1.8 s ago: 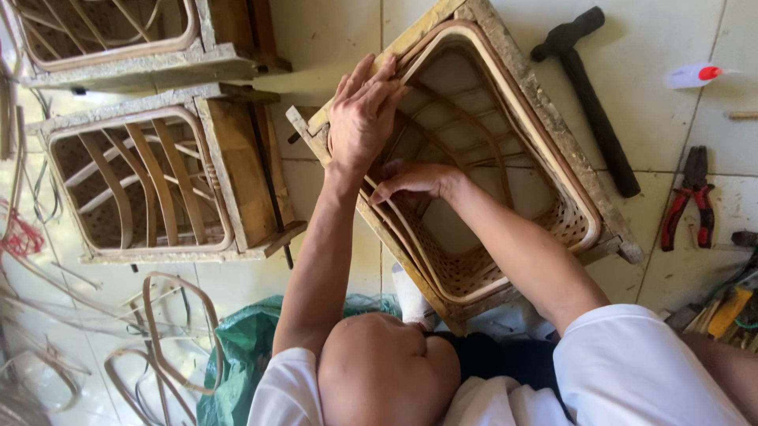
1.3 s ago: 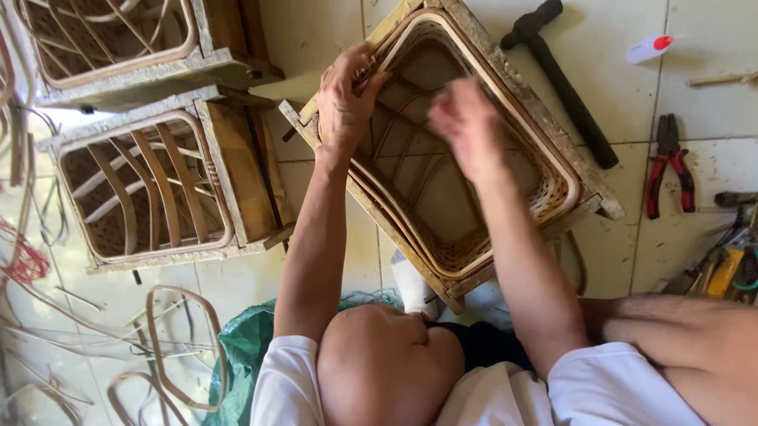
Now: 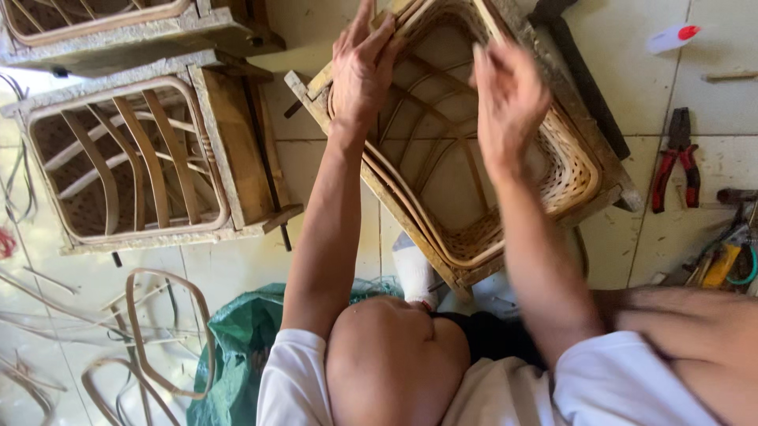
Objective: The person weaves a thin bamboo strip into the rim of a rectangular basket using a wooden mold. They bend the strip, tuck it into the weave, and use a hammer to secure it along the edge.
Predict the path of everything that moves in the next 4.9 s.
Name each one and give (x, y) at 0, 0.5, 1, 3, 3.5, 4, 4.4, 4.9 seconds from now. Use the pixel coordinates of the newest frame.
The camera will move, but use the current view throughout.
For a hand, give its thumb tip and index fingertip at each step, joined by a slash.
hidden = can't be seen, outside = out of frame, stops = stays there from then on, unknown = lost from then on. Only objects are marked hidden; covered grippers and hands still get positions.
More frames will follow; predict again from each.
wooden mold with woven basket: (464, 136) (446, 146) (426, 122) (452, 140) (451, 142) (464, 147) (488, 132) (449, 136)
dark-handled hammer: (583, 73) (583, 73) (583, 73) (583, 73) (583, 73) (583, 73) (583, 73) (605, 64)
thin curved bamboo strip: hidden hidden hidden (536, 132) (517, 111) (535, 132) (506, 93) (506, 93)
left hand: (399, 36)/(392, 12) (389, 33)/(386, 18) (366, 37)/(370, 25) (401, 37)/(395, 34) (393, 46)/(405, 30) (398, 56)/(397, 13) (396, 63)/(360, 64) (370, 164)/(341, 180)

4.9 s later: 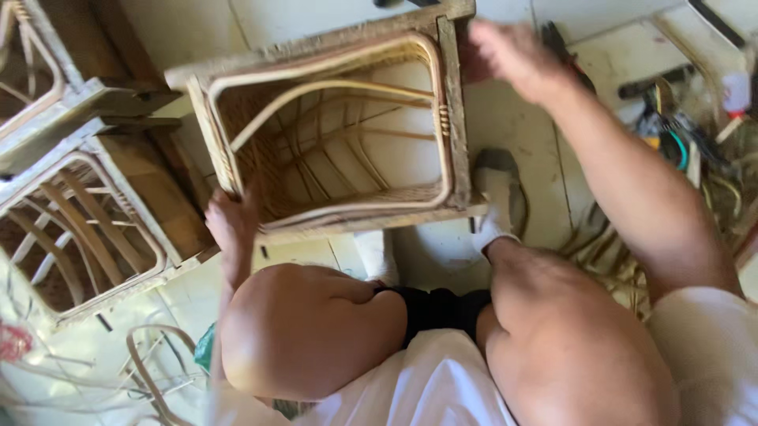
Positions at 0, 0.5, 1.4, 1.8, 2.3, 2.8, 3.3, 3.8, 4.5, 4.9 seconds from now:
wooden mold with woven basket: (332, 133) (336, 139) (355, 129) (350, 126) (327, 137) (309, 137) (325, 139) (326, 135) (358, 130) (316, 169)
dark-handled hammer: (439, 18) (468, 3) (306, 224) (291, 235) (253, 202) (210, 215) (211, 164) (206, 169) (293, 273) (437, 200)
left hand: (258, 182)/(237, 203) (263, 217)/(254, 229) (270, 204)/(249, 206) (270, 204)/(250, 207) (256, 193)/(202, 188) (252, 198)/(195, 201) (239, 183)/(215, 181) (240, 180)/(217, 180) (254, 172)/(227, 167) (329, 230)/(294, 193)
right hand: (473, 39)/(481, 54) (452, 7)/outside (312, 165)/(316, 198) (276, 191)/(280, 218) (265, 181)/(282, 199) (221, 211)/(236, 200) (182, 145)/(218, 148) (199, 161)/(229, 162) (290, 276)/(289, 258) (446, 218)/(439, 206)

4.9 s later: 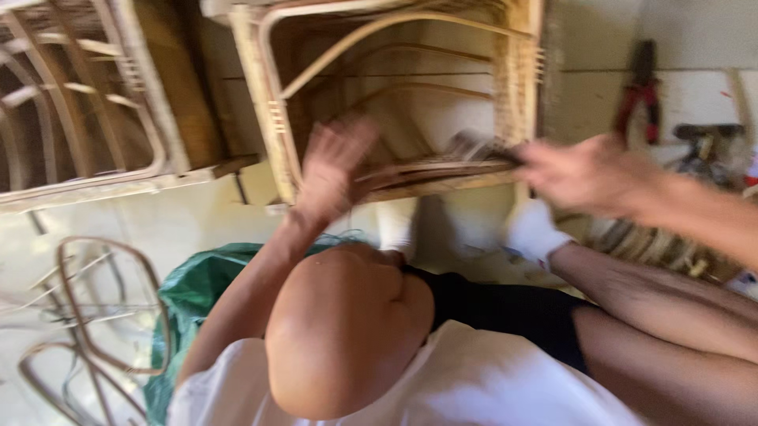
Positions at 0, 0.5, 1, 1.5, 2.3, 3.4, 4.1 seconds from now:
wooden mold with woven basket: (397, 95) (403, 86) (401, 83) (399, 82) (405, 80) (392, 80) (395, 74)
dark-handled hammer: (533, 160) (633, 117) (645, 65) (654, 38) (654, 133) (594, 169) (594, 169)
left hand: (384, 171)/(365, 115) (422, 192)/(415, 159) (419, 186)/(412, 158) (420, 187)/(412, 160) (400, 144)/(408, 107) (409, 4)/outside outside
right hand: (527, 184)/(516, 172) (587, 105)/(589, 114) (588, 50)/(593, 63) outside (630, 101)/(624, 104) (597, 149)/(607, 145) outside

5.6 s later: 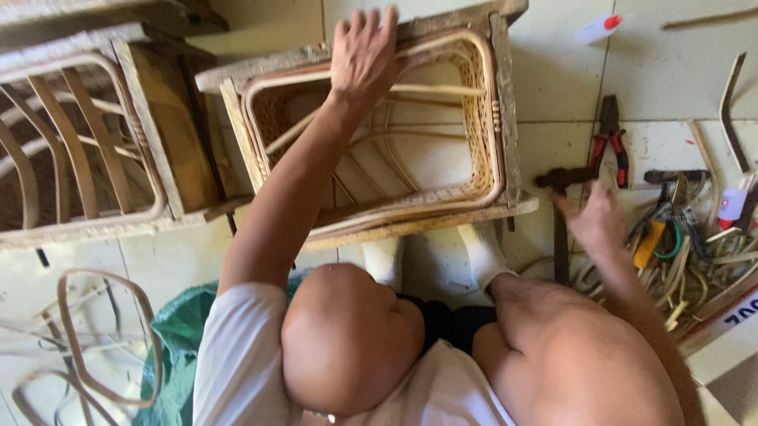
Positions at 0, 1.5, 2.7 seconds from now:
wooden mold with woven basket: (373, 128) (384, 134) (355, 123)
dark-handled hammer: (560, 225) (557, 114) (578, 232)
left hand: (423, 58)/(384, 7) (434, 56)/outside (363, 66)/(321, 45)
right hand: (562, 196)/(589, 192) (537, 71)/(533, 64) (644, 216)/(651, 219)

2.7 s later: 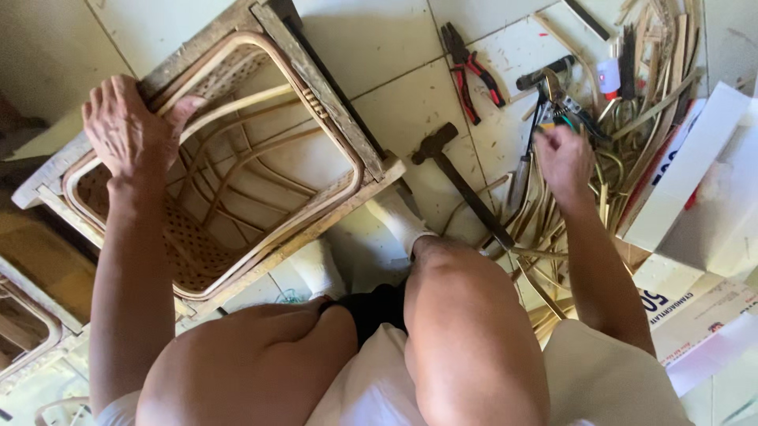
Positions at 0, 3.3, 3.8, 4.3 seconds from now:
wooden mold with woven basket: (219, 166) (224, 195) (242, 190) (244, 180)
dark-bladed knife: (521, 178) (520, 163) (488, 181) (488, 181)
left hand: (190, 112)/(141, 110) (267, 184)/(224, 151) (308, 267)/(280, 246) (307, 267)/(282, 246)
right hand: (534, 135)/(541, 135) (509, 174)/(520, 152) (375, 222)/(360, 200) (330, 248)/(295, 230)

